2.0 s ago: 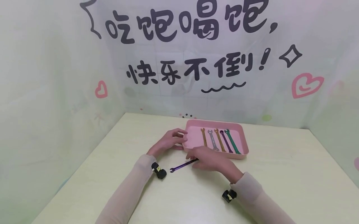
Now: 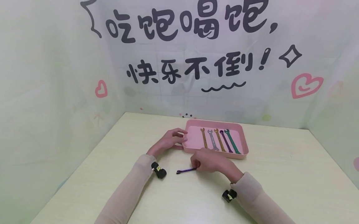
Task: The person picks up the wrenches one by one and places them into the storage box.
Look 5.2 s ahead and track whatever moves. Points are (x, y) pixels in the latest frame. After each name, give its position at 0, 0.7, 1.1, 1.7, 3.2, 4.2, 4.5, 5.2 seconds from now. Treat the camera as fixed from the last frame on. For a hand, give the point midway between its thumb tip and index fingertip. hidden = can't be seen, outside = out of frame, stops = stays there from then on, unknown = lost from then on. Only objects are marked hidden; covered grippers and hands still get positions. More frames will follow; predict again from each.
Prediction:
purple wrench: (192, 169) (193, 166) (193, 163) (193, 158) (197, 133) (197, 134) (199, 136) (198, 138)
right hand: (191, 169) (191, 166) (191, 164) (191, 159) (191, 134) (191, 134) (193, 135) (193, 139)

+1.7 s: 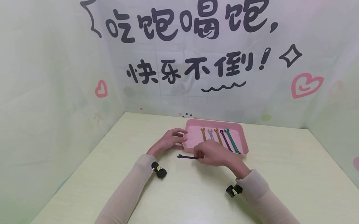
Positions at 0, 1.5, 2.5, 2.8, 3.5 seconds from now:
purple wrench: (194, 158) (197, 133) (197, 134) (199, 136) (198, 138)
right hand: (191, 159) (191, 134) (191, 134) (193, 135) (193, 139)

